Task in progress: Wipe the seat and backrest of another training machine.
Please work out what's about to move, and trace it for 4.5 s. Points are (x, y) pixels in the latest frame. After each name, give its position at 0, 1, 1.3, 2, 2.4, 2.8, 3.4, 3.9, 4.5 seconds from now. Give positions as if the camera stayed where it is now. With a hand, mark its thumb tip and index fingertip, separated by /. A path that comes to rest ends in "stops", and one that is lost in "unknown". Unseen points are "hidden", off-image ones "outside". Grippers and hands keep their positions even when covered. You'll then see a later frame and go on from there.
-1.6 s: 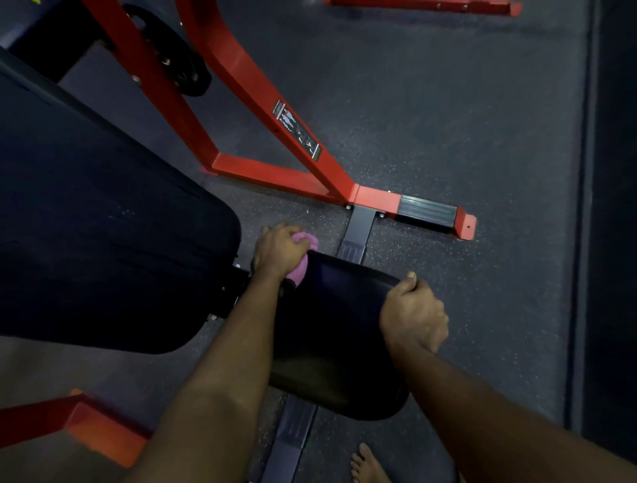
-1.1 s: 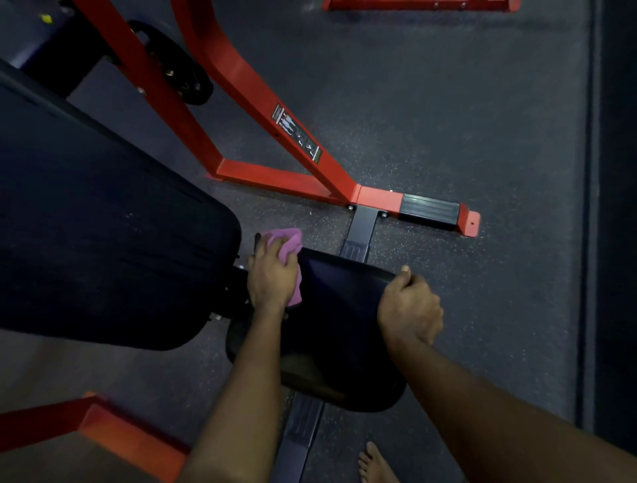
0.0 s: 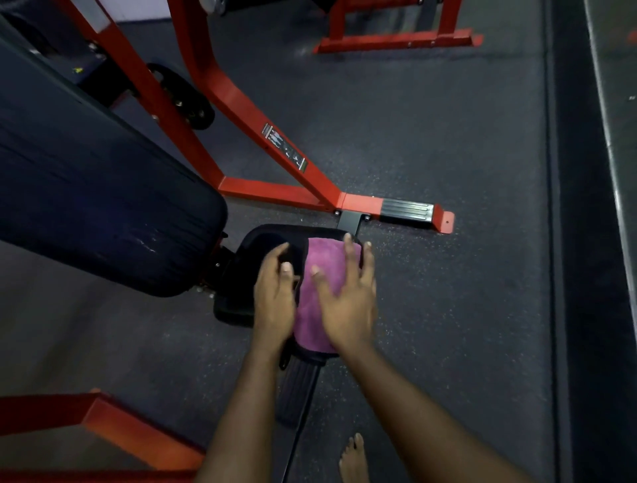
pink cleaning cloth: (323, 291) (347, 258) (341, 283) (350, 301) (333, 291) (133, 199) outside outside outside
left hand: (287, 262)/(291, 245) (277, 290)/(281, 274) (277, 290)/(280, 275) (282, 291)/(280, 272) (226, 254)/(241, 245) outside outside unknown
right hand: (317, 267)/(350, 237) (331, 263)/(355, 230) (327, 281)/(358, 254) (346, 285)/(368, 265) (322, 266)/(331, 237) (133, 147)/(106, 108) outside outside unknown

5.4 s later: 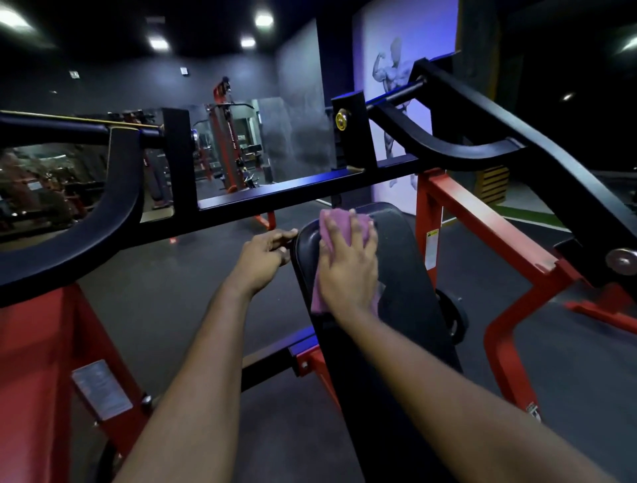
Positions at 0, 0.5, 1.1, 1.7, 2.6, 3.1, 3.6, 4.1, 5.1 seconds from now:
pink cleaning cloth: (343, 254) (356, 251) (334, 256) (371, 235) (389, 259) (347, 243) (335, 307) (336, 281) (388, 243)
left hand: (279, 254)/(294, 235) (279, 261)/(295, 237) (280, 259)/(296, 234) (295, 229)/(307, 221) (292, 231)/(308, 223) (264, 244)/(280, 231) (275, 244)/(295, 238) (278, 250)/(295, 238) (305, 228)/(318, 221)
right hand: (324, 241)/(332, 211) (343, 237)/(350, 209) (306, 241)/(306, 217) (352, 215)/(348, 198) (375, 246)/(369, 221) (325, 225)/(320, 198) (316, 316)/(297, 283) (313, 276)/(305, 240) (372, 234)/(372, 205)

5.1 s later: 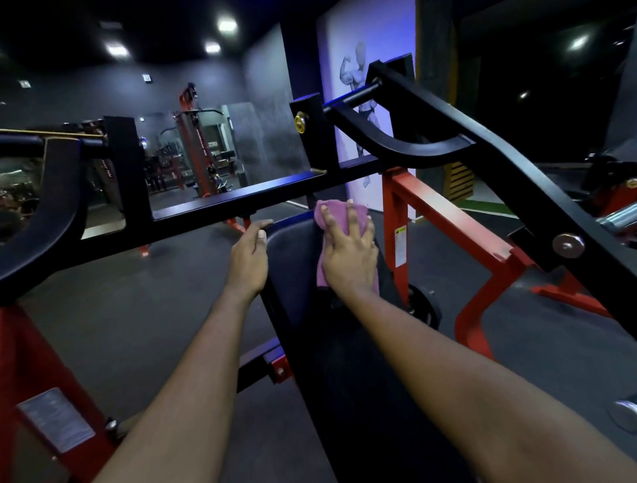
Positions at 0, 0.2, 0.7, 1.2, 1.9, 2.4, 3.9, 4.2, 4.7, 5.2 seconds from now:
pink cleaning cloth: (344, 243) (371, 250) (326, 230) (360, 232) (383, 281) (386, 304) (320, 363) (308, 320) (360, 267) (314, 329)
left hand: (260, 233)/(274, 225) (261, 232)/(275, 223) (261, 232)/(275, 225) (260, 232)/(274, 224) (260, 232)/(272, 224) (259, 233)/(269, 223) (254, 227)/(275, 224) (245, 222)/(273, 224) (253, 227)/(274, 223) (252, 244)/(256, 230)
right hand: (328, 234)/(327, 206) (367, 238)/(371, 216) (303, 217)/(297, 203) (352, 222)/(355, 203) (385, 269)/(389, 247) (383, 292)/(384, 269) (293, 377)/(298, 329) (282, 318)/(286, 275) (346, 246)/(364, 224) (285, 316)/(305, 282)

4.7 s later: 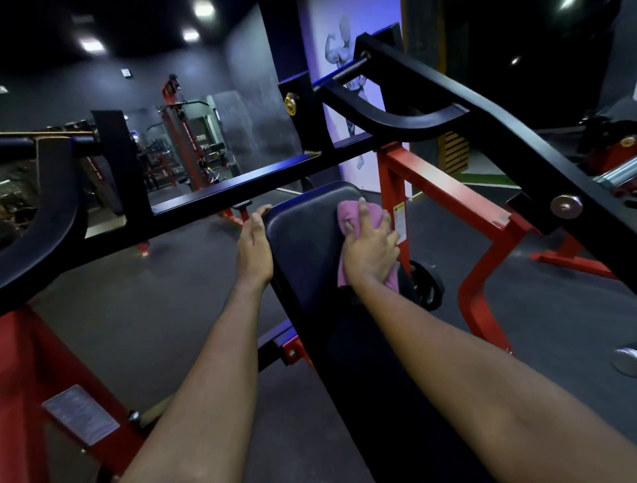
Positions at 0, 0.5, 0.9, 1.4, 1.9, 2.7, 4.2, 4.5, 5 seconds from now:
pink cleaning cloth: (362, 243) (323, 305) (356, 384) (340, 353) (351, 323) (328, 248) (360, 217) (340, 221) (334, 230)
left hand: (254, 211)/(274, 206) (255, 228)/(257, 214) (265, 244)/(248, 225) (269, 243)/(250, 224) (278, 277)/(254, 260) (279, 290)/(257, 274) (283, 292)/(264, 275) stops
right hand: (347, 223)/(364, 200) (294, 295)/(311, 260) (336, 391)/(348, 350) (318, 360)/(323, 320) (332, 309)/(346, 278) (304, 240)/(312, 207) (342, 195)/(354, 173) (328, 214)/(332, 186) (323, 234)/(319, 202)

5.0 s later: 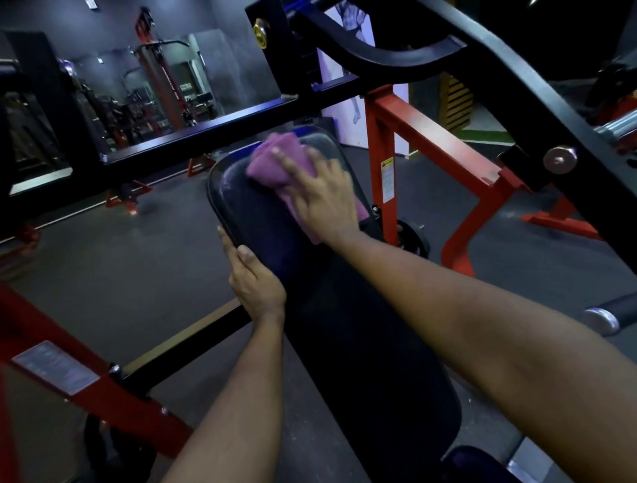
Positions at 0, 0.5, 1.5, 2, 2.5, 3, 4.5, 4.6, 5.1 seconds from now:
pink cleaning cloth: (299, 181) (324, 239) (336, 388) (321, 297) (388, 393) (303, 225) (408, 353) (406, 357) (396, 309)
left hand: (238, 249)/(219, 230) (238, 246)/(221, 228) (257, 298)/(245, 268) (265, 298)/(247, 272) (265, 303)/(243, 281) (269, 303)/(247, 283) (317, 290)/(312, 259) (318, 291)/(312, 260) (326, 295)/(321, 263)
right hand: (286, 185)/(281, 148) (308, 241)/(316, 207) (324, 400)/(327, 361) (302, 288)/(312, 257) (384, 371)/(408, 353) (279, 222)/(286, 192) (398, 331)/(415, 315) (411, 329)/(429, 320) (388, 290)/(401, 267)

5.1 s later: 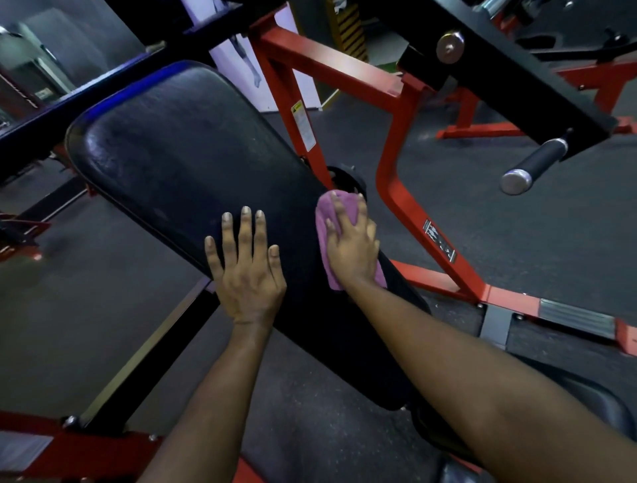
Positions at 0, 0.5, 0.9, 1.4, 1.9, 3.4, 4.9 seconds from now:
pink cleaning cloth: (344, 237) (358, 251) (365, 259) (383, 256) (384, 274) (345, 286) (379, 351)
left hand: (266, 243)/(250, 212) (279, 246)/(266, 220) (278, 246)/(264, 220) (276, 245)/(262, 220) (275, 245)/(262, 221) (274, 247)/(260, 221) (290, 256)/(279, 230)
right hand: (331, 221)/(337, 194) (350, 229)/(367, 208) (358, 251)/(381, 225) (381, 251)/(391, 230) (383, 264)/(396, 247) (333, 300)/(356, 266) (387, 392)/(380, 342)

